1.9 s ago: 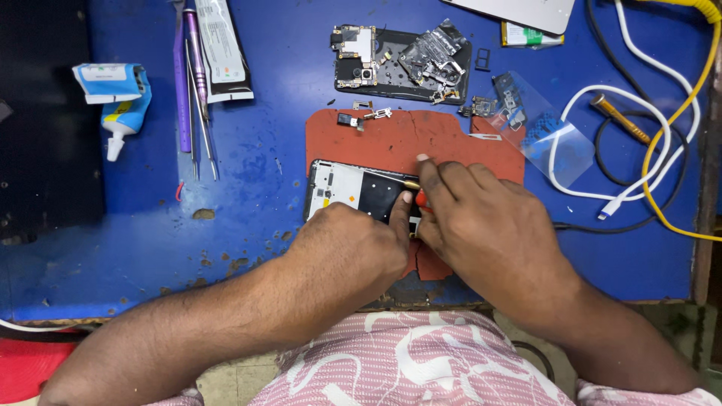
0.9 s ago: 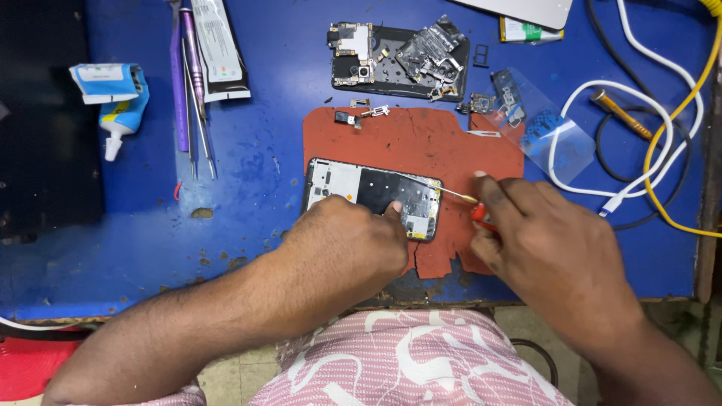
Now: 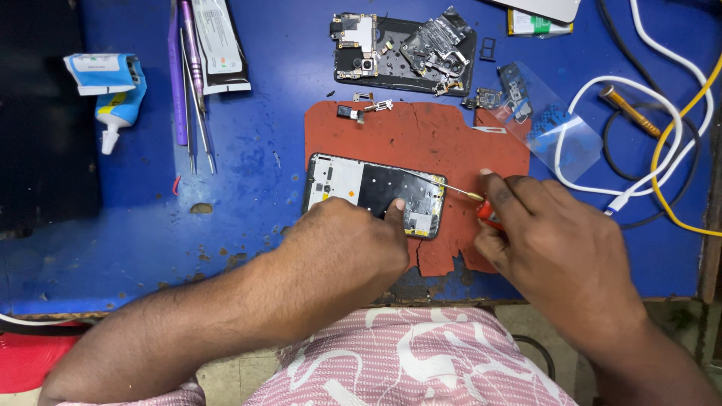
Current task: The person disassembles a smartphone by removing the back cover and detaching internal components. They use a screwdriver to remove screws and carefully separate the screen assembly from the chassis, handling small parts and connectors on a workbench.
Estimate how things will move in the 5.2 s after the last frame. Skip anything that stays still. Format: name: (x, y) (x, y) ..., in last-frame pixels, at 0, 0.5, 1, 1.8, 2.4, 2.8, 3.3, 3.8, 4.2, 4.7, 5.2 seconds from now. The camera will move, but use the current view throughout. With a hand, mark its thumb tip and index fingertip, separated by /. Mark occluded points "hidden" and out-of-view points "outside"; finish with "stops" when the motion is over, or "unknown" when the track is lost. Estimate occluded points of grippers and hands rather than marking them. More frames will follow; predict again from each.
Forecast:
black and silver phone frame: (375, 193) (368, 191) (364, 193) (367, 202) (352, 217) (359, 227) (359, 218) (352, 210) (352, 202) stops
red needle-tip squeeze bottle: (487, 212) (429, 192) (401, 187) (567, 216) (542, 231) (515, 245) (512, 248) (502, 252) (498, 251) (493, 245) (506, 241)
left hand: (374, 255)/(401, 200) (358, 265)/(399, 199) (356, 267)/(394, 201) (325, 185)/(326, 128) (325, 258)/(296, 183) (354, 288)/(290, 213) (336, 277)/(283, 210) (314, 248)/(280, 204) (315, 237)/(287, 181) stops
right hand: (482, 228)/(487, 177) (431, 216)/(433, 155) (405, 214)/(402, 153) (533, 216)/(571, 181) (519, 239)/(540, 189) (513, 248)/(513, 214) (514, 255)/(506, 217) (505, 266)/(500, 222) (501, 263)/(497, 223) (499, 252)/(487, 213) (511, 243)/(496, 210)

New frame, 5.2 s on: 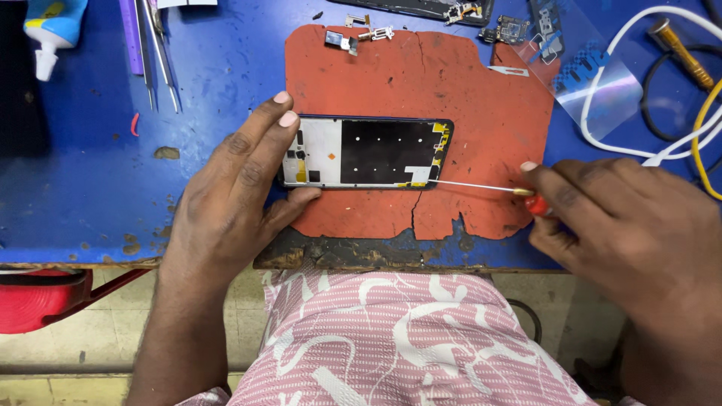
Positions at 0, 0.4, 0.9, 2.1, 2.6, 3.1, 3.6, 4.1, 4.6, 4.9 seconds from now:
red needle-tip squeeze bottle: (537, 204) (519, 211) (520, 217) (480, 223) (518, 226) (505, 226) (475, 227) (450, 231) (450, 226) (472, 221)
left hand: (318, 191)/(290, 115) (320, 192)/(290, 114) (327, 199)/(292, 117) (332, 199)/(291, 118) (335, 200)/(296, 120) (333, 201)/(295, 119) (332, 202)/(298, 116) (334, 206)/(300, 121) (333, 224)/(294, 121) (314, 216)/(285, 114)
right hand: (542, 207)/(530, 167) (523, 222)/(518, 177) (516, 223)/(516, 184) (484, 233)/(476, 188) (515, 231)/(514, 188) (508, 236)/(501, 188) (478, 240)/(476, 192) (456, 245)/(449, 194) (456, 239)/(444, 187) (477, 230)/(465, 186)

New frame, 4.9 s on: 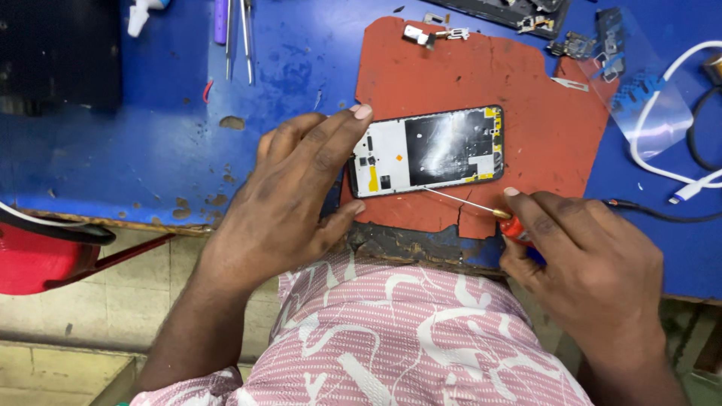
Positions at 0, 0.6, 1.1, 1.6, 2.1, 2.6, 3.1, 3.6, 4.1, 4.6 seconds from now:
black and silver phone frame: (425, 151) (429, 155) (433, 151) (417, 168) (433, 61) (426, 90) (423, 97) stops
red needle-tip squeeze bottle: (513, 229) (472, 236) (467, 239) (488, 237) (548, 214) (514, 208) (500, 208) (497, 210) (496, 214) (491, 216)
left hand: (358, 210)/(360, 110) (354, 194)/(374, 140) (358, 191)/(372, 146) (393, 187)/(395, 122) (394, 98)/(385, 80) (398, 107)/(399, 85) stops
right hand: (515, 237)/(512, 195) (479, 248)/(470, 201) (474, 249)/(464, 204) (489, 254)/(486, 203) (531, 223)/(548, 175) (511, 209)/(520, 176) (502, 209)/(504, 175) (495, 213)/(495, 175) (497, 213)/(493, 179) (493, 220)/(491, 182)

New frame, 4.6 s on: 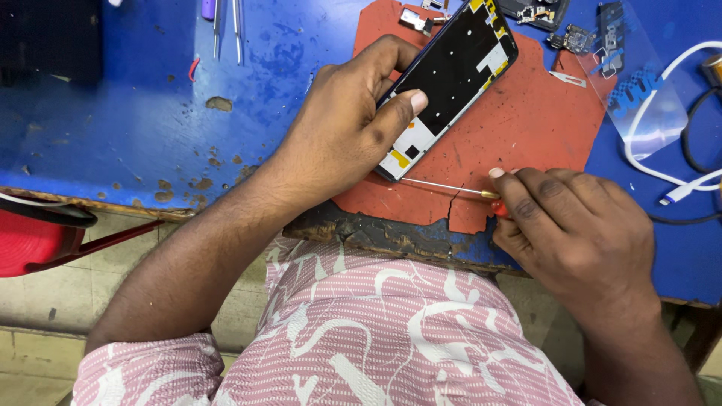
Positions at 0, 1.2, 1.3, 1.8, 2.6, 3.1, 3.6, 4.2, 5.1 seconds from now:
black and silver phone frame: (443, 88) (434, 65) (434, 66) (434, 68) (470, 158) (468, 163) (461, 163) stops
red needle-tip squeeze bottle: (500, 209) (506, 213) (505, 213) (505, 208) (620, 213) (567, 196) (511, 165) (504, 164) (505, 170)
left hand: (417, 98)/(419, 73) (403, 63)/(401, 42) (403, 64)/(399, 45) (404, 67)/(404, 44) (446, 147)/(457, 89) (409, 211)/(404, 99) (413, 209)/(416, 164) stops
right hand: (501, 213)/(502, 175) (510, 211)/(506, 170) (508, 211)/(505, 170) (503, 214)/(519, 170) (583, 219)/(627, 172) (549, 204)/(572, 160) (517, 170)/(516, 121) (509, 172)/(506, 123) (509, 177)/(507, 130)

